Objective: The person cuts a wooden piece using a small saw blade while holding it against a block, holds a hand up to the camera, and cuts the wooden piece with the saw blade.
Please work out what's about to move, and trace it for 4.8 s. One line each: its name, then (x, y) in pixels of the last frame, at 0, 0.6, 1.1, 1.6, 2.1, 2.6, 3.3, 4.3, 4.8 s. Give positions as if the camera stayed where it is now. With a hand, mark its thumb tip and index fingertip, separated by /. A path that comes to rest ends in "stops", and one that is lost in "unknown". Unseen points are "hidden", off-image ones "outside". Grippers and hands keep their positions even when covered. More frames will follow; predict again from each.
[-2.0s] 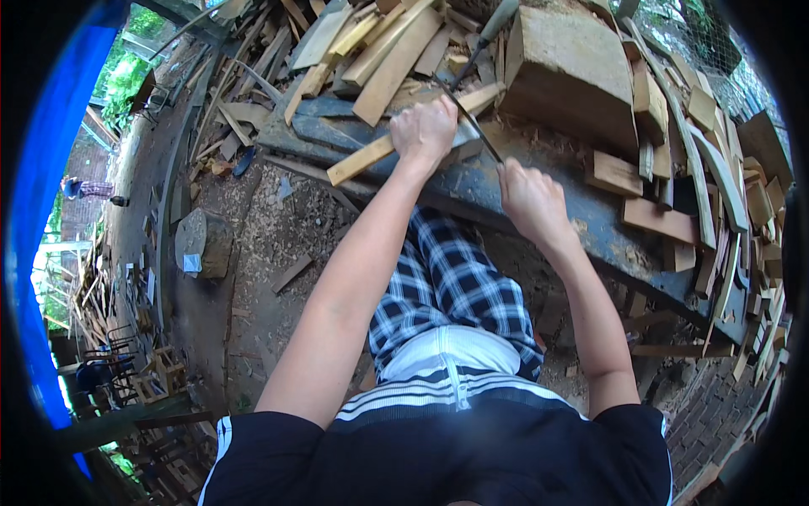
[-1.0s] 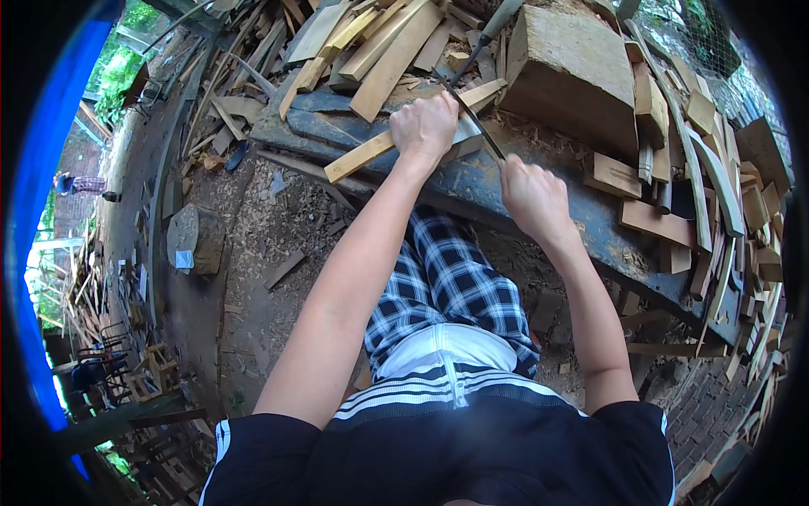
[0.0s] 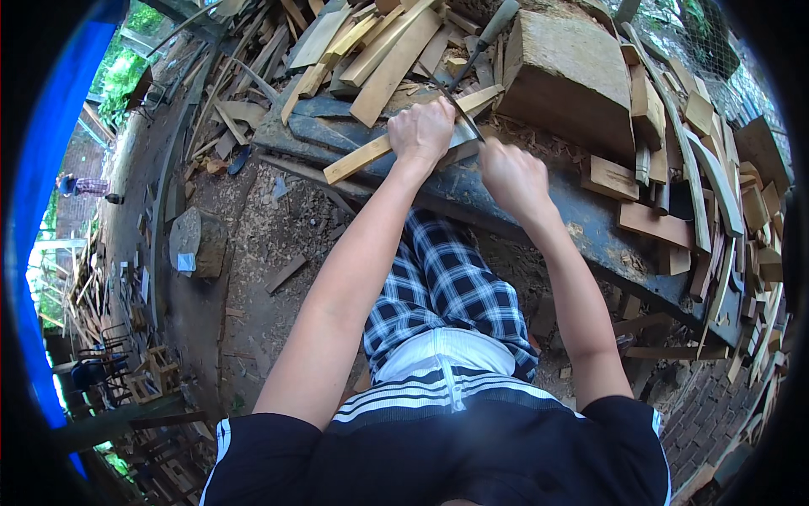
small saw blade with white wrapped handle: (465, 118) (452, 103) (449, 100) (463, 116) (463, 121) (483, 140) (453, 102) (448, 96) (438, 94)
left hand: (443, 99)/(433, 122) (442, 99)/(432, 121) (442, 99)/(430, 120) (439, 98)/(430, 121) (440, 99)/(429, 122) (442, 99)/(430, 122) (442, 97)/(430, 121) (441, 97)/(431, 120) (423, 90)/(419, 92)
right hand: (491, 157)/(494, 162) (480, 143)/(487, 150) (480, 141)/(485, 147) (494, 168)/(487, 126) (487, 159)/(494, 157) (508, 179)/(518, 188) (488, 141)/(492, 145) (478, 135)/(483, 138) (470, 133)/(475, 135)

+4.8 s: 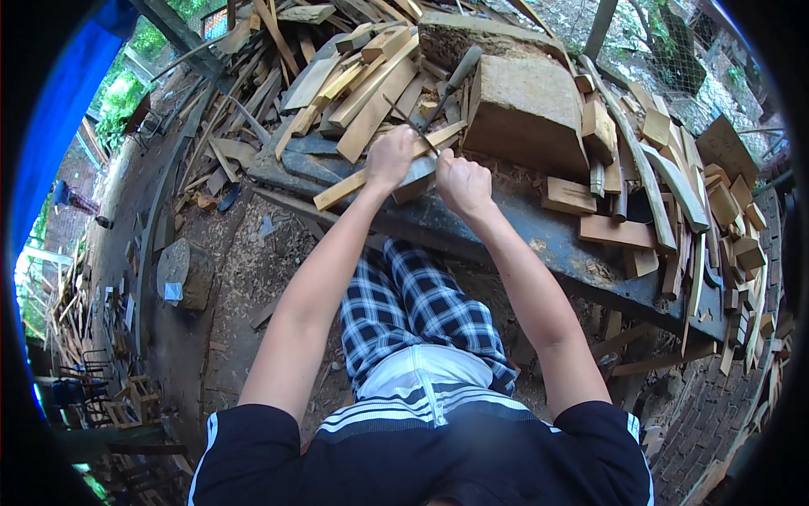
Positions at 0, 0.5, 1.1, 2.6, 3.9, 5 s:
small saw blade with white wrapped handle: (421, 134) hidden hidden hidden (446, 171) (449, 160)
right hand: (447, 166)/(452, 168) (625, 203)/(641, 220) (616, 490)/(580, 503) (517, 475)/(508, 465) (564, 237)/(544, 249) (473, 195)/(475, 200)

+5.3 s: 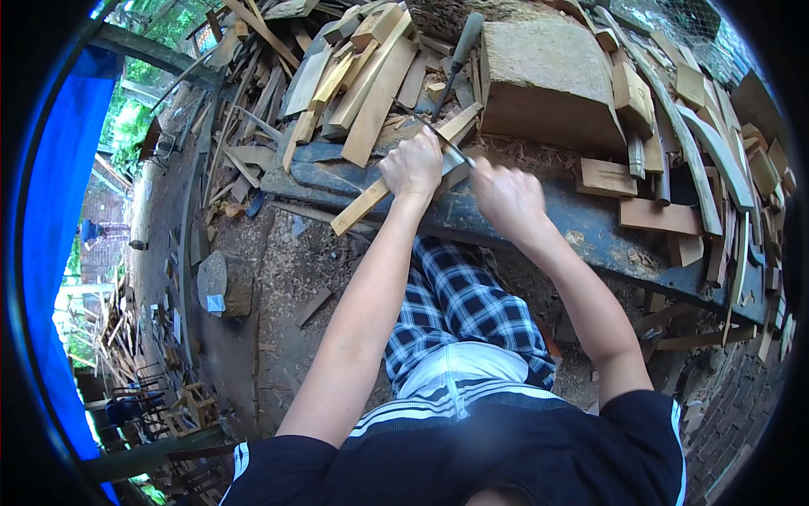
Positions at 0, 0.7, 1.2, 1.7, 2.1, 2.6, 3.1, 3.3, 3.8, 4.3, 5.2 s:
small saw blade with white wrapped handle: (449, 144) (443, 131) (444, 132) (444, 137) (450, 144) (451, 145) (469, 166) (451, 142) (442, 132) stops
right hand: (488, 180)/(491, 181) (484, 169)/(488, 170) (480, 168)/(484, 168) (477, 169)/(482, 169) (486, 178)/(490, 179) (493, 182)/(497, 181) (505, 197)/(510, 197) (492, 177)/(498, 179) (485, 167)/(489, 166) (477, 162)/(482, 159) (482, 163)/(489, 165)

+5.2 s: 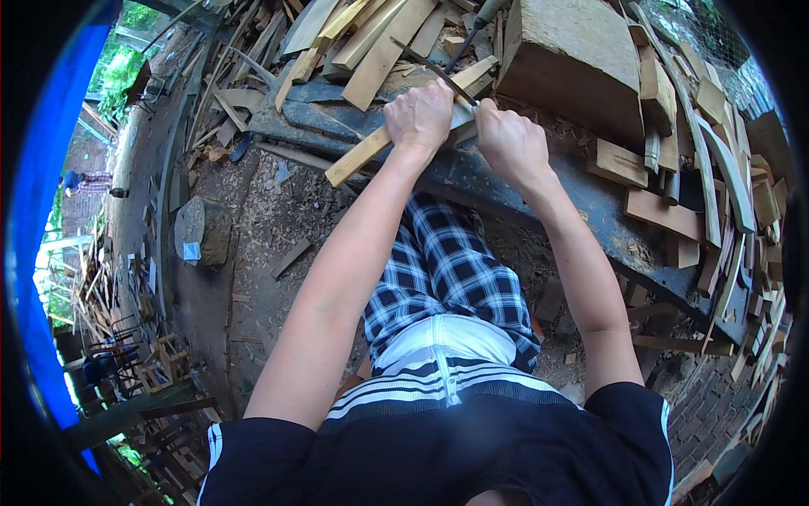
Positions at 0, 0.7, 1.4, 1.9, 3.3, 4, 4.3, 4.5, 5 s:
small saw blade with white wrapped handle: (451, 85) (472, 114) (449, 81) (452, 89) (455, 91) (481, 119) (458, 100) (471, 114) (477, 113)
right hand: (487, 123)/(493, 126) (504, 153)/(508, 154) (481, 121)/(486, 124) (489, 127)/(494, 129) (490, 132)/(495, 135) (513, 162)/(517, 163) (492, 138)/(497, 137) (505, 154)/(510, 154) (511, 155)/(516, 155)

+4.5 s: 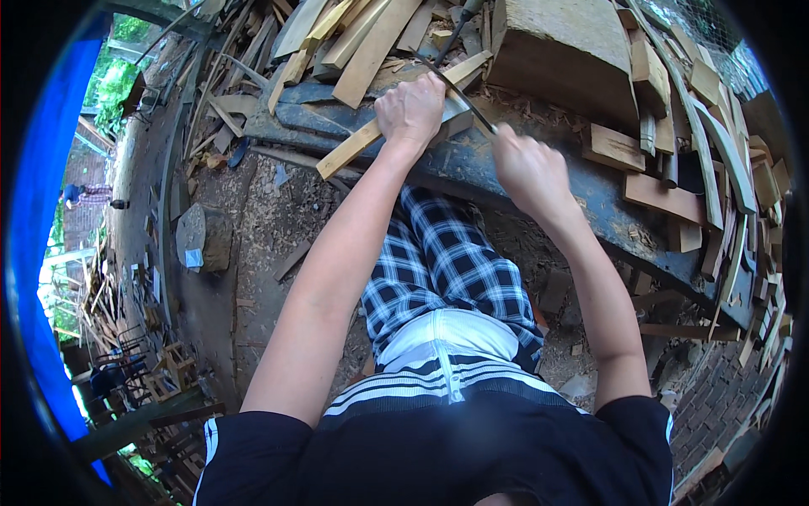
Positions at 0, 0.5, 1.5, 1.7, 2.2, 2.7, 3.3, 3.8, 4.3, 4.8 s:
small saw blade with white wrapped handle: (469, 105) (475, 104) (453, 82) (450, 84) (451, 86) (462, 97) (479, 112) (479, 111) (446, 81) (472, 111)
right hand: (504, 145)/(509, 144) (510, 145)/(515, 145) (493, 121)/(497, 121) (491, 122)/(496, 123) (492, 125)/(497, 127) (501, 136)/(507, 137) (513, 153)/(516, 154) (514, 148)/(518, 151) (482, 121)/(488, 122) (500, 145)/(512, 151)

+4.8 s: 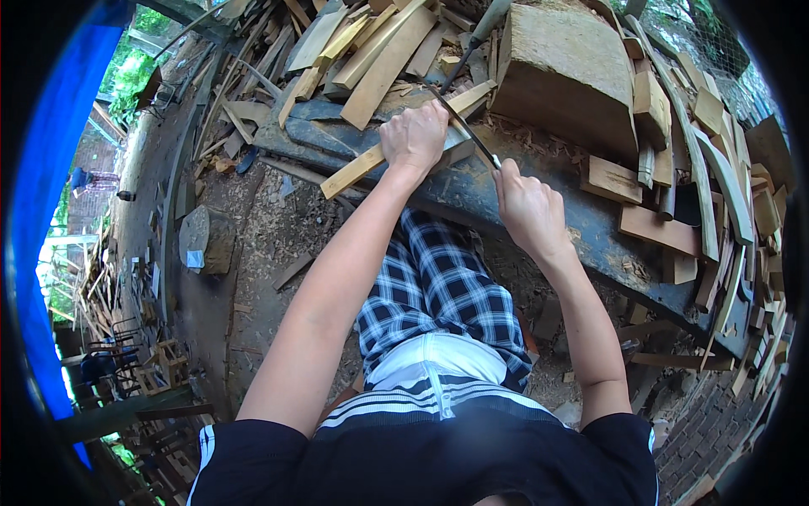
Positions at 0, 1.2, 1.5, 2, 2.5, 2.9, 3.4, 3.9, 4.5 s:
small saw blade with white wrapped handle: (475, 139) (454, 104) (474, 132) (468, 124) (461, 115) (475, 131) (465, 118) (460, 112) (450, 97)
right hand: (500, 175)/(512, 181) (484, 142)/(492, 145) (496, 165)/(509, 172) (501, 163)/(507, 167) (495, 152)/(502, 157) (508, 173)/(513, 177) (497, 156)/(505, 161) (492, 149)/(500, 152) (482, 140)/(488, 141)

